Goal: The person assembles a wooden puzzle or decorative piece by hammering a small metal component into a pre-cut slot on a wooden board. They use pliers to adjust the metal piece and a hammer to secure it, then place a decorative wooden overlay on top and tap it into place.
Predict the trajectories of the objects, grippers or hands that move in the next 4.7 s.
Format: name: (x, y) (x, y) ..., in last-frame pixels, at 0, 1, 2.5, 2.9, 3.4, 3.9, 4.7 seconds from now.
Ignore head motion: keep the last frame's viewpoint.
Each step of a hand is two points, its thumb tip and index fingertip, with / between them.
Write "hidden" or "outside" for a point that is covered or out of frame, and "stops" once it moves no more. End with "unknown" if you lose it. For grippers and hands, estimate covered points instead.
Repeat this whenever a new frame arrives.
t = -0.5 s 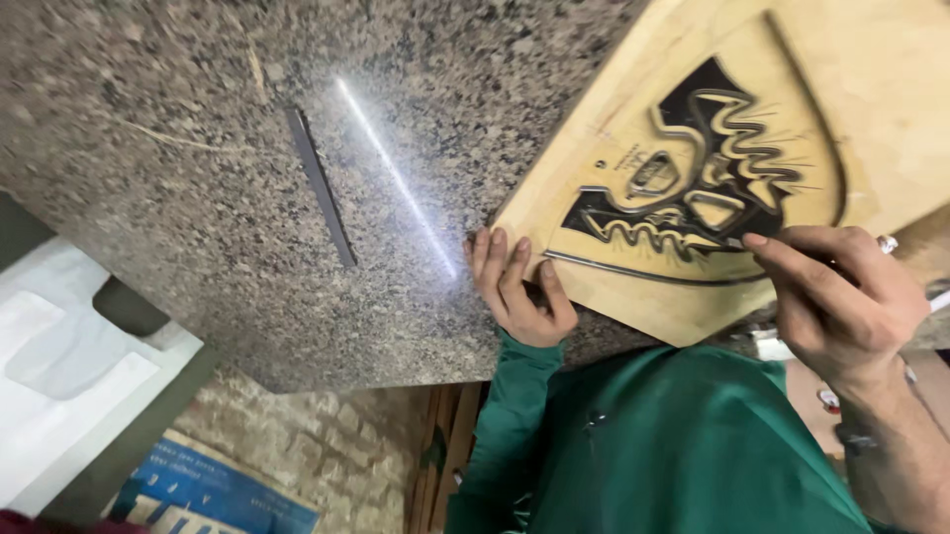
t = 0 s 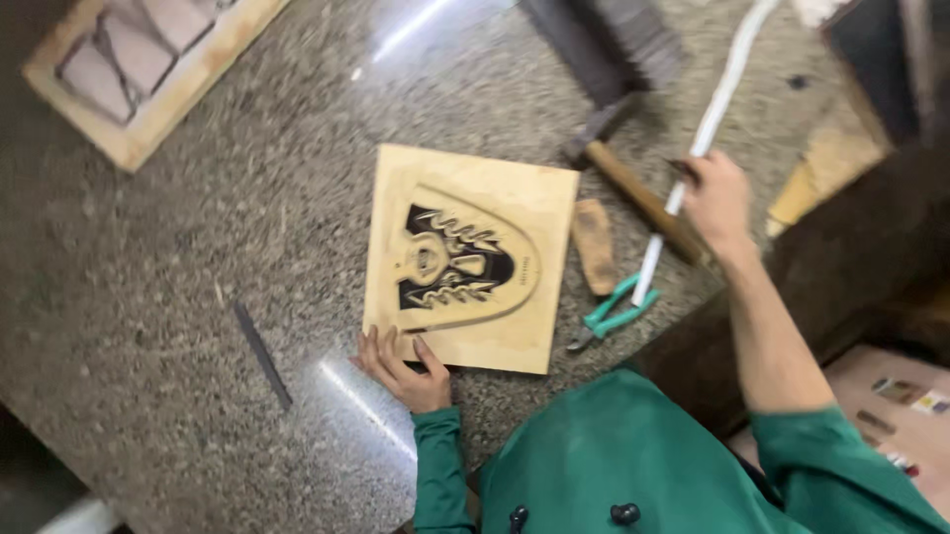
square wooden die board: (471, 258) (511, 122) (381, 138) (387, 144) (378, 147) (376, 149) (358, 135)
hammer with wooden handle: (623, 175) (699, 8) (645, 210) (614, 200) (534, 93) (459, 144) (556, 138)
thin dark metal strip: (683, 168) outside stops
left hand: (421, 334)/(398, 323) (592, 164)/(568, 122) (326, 178)/(303, 167) (326, 177)/(304, 164) (321, 187)/(291, 172) (318, 186)/(280, 170) (310, 192)/(271, 181)
right hand: (681, 170)/(676, 153) (715, 94)/(749, 47) (598, 279)/(600, 279) (593, 276)/(594, 277) (542, 162)/(557, 179) (503, 219)/(523, 206) (577, 209)/(584, 204)

